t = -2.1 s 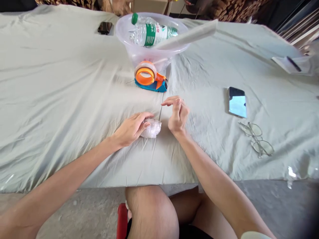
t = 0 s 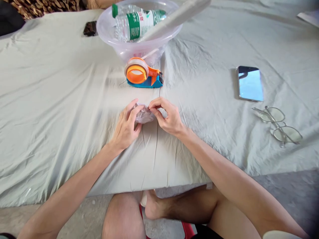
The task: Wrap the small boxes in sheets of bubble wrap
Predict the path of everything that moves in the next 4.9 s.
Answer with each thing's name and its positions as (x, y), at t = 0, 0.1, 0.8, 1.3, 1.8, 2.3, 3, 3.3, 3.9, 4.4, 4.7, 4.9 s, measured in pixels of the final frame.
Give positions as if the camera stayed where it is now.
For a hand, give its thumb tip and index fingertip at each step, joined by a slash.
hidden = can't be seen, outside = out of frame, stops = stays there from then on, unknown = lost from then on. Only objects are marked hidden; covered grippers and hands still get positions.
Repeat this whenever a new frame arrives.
bubble wrap sheet: (144, 115) (143, 116) (142, 118) (142, 117) (142, 119) (142, 118) (142, 119) (143, 119) (139, 118) (140, 121) (144, 119) (148, 120)
strip of clear tape: hidden hidden hidden (149, 106) (148, 109) (194, 186) (201, 182) (199, 189) (197, 187) (195, 185) hidden hidden
left hand: (139, 122)/(144, 108) (143, 123)/(143, 107) (139, 118)/(142, 109) (141, 119)/(143, 110) (141, 120)/(144, 110) (141, 121)/(144, 111) (144, 123)/(144, 111) (142, 122)/(143, 110) (141, 119)/(141, 104) (135, 112)/(136, 103) (136, 117)/(139, 100) (141, 118)/(141, 102)
right hand: (151, 108)/(149, 112) (151, 108)/(149, 112) (162, 100)/(160, 103) (155, 102)/(158, 101) (155, 100)/(161, 105) (186, 141)/(192, 117) (198, 175)/(180, 150) (183, 171)/(169, 137) (150, 104)/(143, 97) (141, 124)/(141, 114) (149, 110)/(147, 103) (152, 107)/(149, 100)

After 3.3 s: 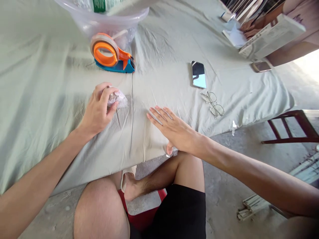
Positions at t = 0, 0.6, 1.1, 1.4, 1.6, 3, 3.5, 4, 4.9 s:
bubble wrap sheet: (118, 100) (107, 94) (111, 94) (118, 95) (122, 95) (120, 87) (124, 94) (119, 95) (124, 95)
small brown box: hidden hidden hidden hidden hidden (119, 90) (125, 90) stops
left hand: (118, 103)/(118, 91) (116, 99)/(114, 83) (109, 92)/(110, 83) (110, 98)/(112, 79) (116, 99)/(114, 82) (97, 93)/(109, 92) (107, 106)/(110, 110) (106, 96)/(103, 85) (109, 103)/(116, 93)
right hand: (157, 146)/(144, 118) (124, 81)/(116, 75) (116, 103)/(116, 95) (123, 91)/(121, 84) (127, 87)/(123, 80) (116, 99)/(116, 86) (118, 95)/(122, 85) (123, 92)/(123, 86) (124, 97)/(118, 86)

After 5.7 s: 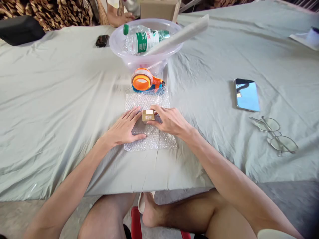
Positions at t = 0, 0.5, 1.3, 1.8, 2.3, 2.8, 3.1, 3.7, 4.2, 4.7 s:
small brown box: (148, 116) (177, 93) (181, 95) (185, 95) (151, 109) (145, 116) stops
left hand: (146, 136)/(144, 111) (144, 129)/(142, 110) (141, 124)/(143, 112) (136, 122)/(143, 111) (138, 125)/(141, 108) (134, 121)/(139, 105) (115, 101)/(125, 96) (131, 118)/(129, 103) (132, 115)/(131, 100) (139, 112)/(139, 109)
right hand: (146, 121)/(148, 109) (174, 99)/(174, 85) (177, 101)/(182, 86) (181, 103)/(189, 81) (152, 116)/(150, 99) (146, 124)/(141, 107) (160, 111)/(151, 99) (145, 122)/(141, 107) (161, 104)/(160, 95) (155, 108)/(159, 96)

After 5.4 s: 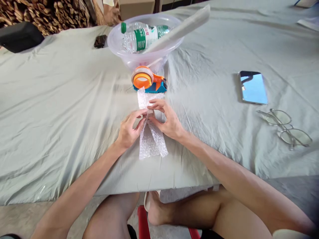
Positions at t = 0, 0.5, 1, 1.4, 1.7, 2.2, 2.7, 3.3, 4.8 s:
bubble wrap sheet: (152, 126) (151, 125) (151, 125) (154, 123) (155, 123) (153, 124) (152, 125) (153, 133) (148, 127)
left hand: (145, 117)/(148, 110) (143, 115)/(145, 111) (145, 114)/(144, 106) (146, 113)/(136, 105) (148, 114)/(141, 108) (148, 115)/(145, 106) (149, 117)/(146, 116) (150, 118)/(150, 111) (148, 123)/(149, 121)
right hand: (149, 116)/(150, 107) (150, 115)/(144, 115) (153, 114)/(148, 118) (155, 107)/(154, 108) (152, 107)/(156, 105) (149, 111)/(149, 106) (146, 116)/(152, 112) (154, 115)/(152, 117) (149, 121)/(151, 123)

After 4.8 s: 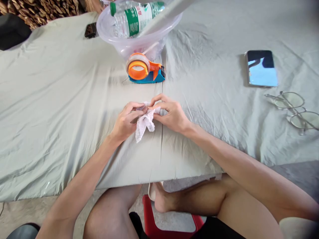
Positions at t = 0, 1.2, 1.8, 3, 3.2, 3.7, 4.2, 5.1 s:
bubble wrap sheet: (146, 121) (147, 111) (151, 113) (147, 111) (147, 115) (147, 118) (151, 121) (152, 118)
left hand: (146, 117)/(147, 116) (142, 118)/(148, 117) (149, 116)/(142, 111) (143, 118)/(150, 110) (142, 118)/(149, 109) (151, 124)/(148, 106) (147, 123)/(150, 113) (148, 121)/(154, 116)
right hand: (146, 115)/(149, 117) (150, 112)/(158, 117) (154, 114)/(154, 116) (151, 113)/(142, 110) (150, 113)/(141, 109) (150, 114)/(144, 111) (146, 130)/(149, 117) (161, 101)/(153, 108)

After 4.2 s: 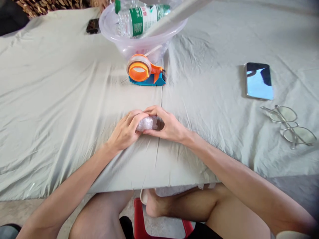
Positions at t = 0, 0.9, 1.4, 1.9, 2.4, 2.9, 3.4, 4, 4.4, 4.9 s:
strip of clear tape: (201, 187) (201, 187) (201, 187) (201, 185) (218, 168) (156, 97) (144, 112) (147, 113) (144, 114) (151, 101)
left hand: (144, 126)/(148, 115) (146, 124)/(152, 119) (148, 128)/(152, 117) (148, 128)/(152, 117) (148, 125)/(153, 118) (151, 124)/(150, 120) (147, 119)/(148, 121) (146, 120)/(146, 123) (145, 122)/(147, 121) (150, 122)/(145, 123)
right hand: (143, 133)/(147, 119) (160, 104)/(151, 110) (196, 195)/(201, 187) (205, 185)/(199, 186) (229, 158)/(227, 157) (161, 96)/(157, 97) (158, 113)/(157, 114) (159, 107)/(163, 111) (157, 111)/(161, 114) (154, 108)/(156, 112)

